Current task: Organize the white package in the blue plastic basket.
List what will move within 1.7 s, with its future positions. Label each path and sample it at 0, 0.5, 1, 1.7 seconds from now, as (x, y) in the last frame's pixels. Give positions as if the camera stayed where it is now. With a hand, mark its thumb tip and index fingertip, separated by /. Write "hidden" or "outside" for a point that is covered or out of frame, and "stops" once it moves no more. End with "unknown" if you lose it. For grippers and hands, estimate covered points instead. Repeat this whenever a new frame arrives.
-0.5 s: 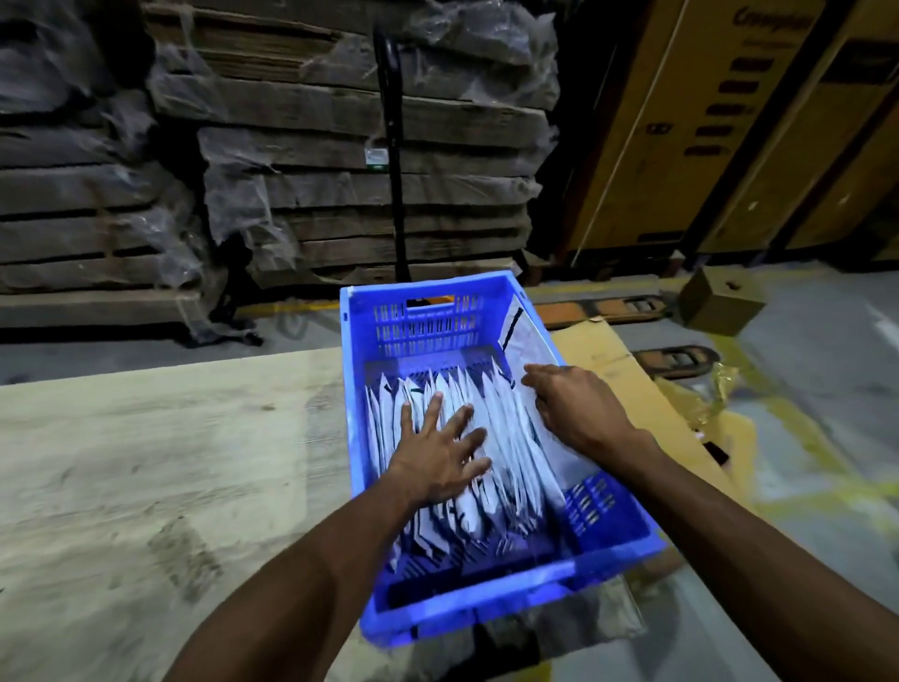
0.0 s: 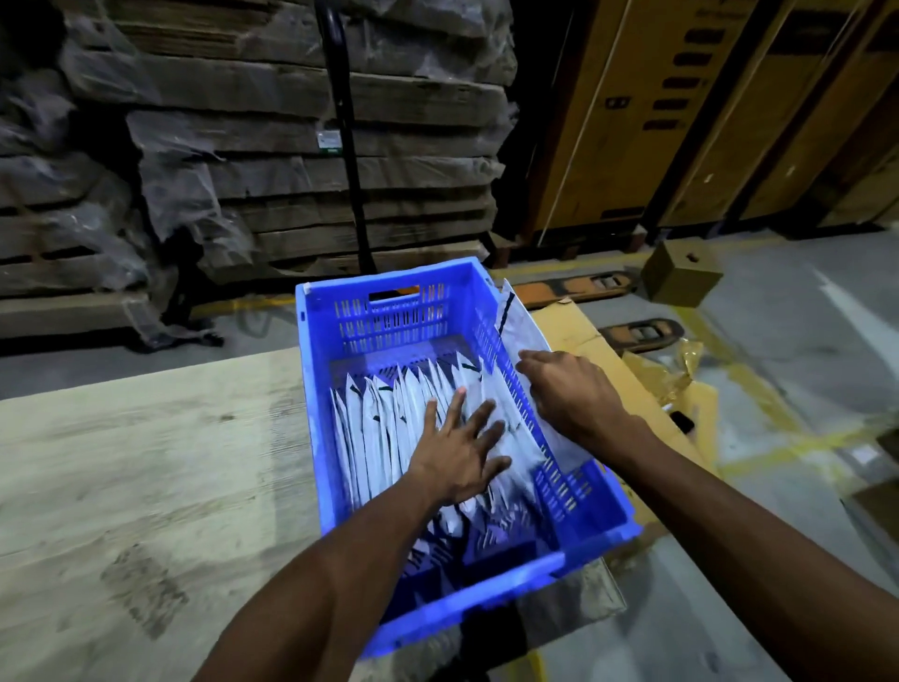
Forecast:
white flat package: (538, 374) (514, 370) (506, 386) (499, 381)
left hand: (508, 456)/(500, 413) (529, 444)/(522, 410) (513, 440)/(505, 411) (451, 417)/(415, 387)
right hand: (530, 384)/(520, 365) (526, 415)/(521, 397) (502, 419)/(501, 409) (482, 397)/(483, 387)

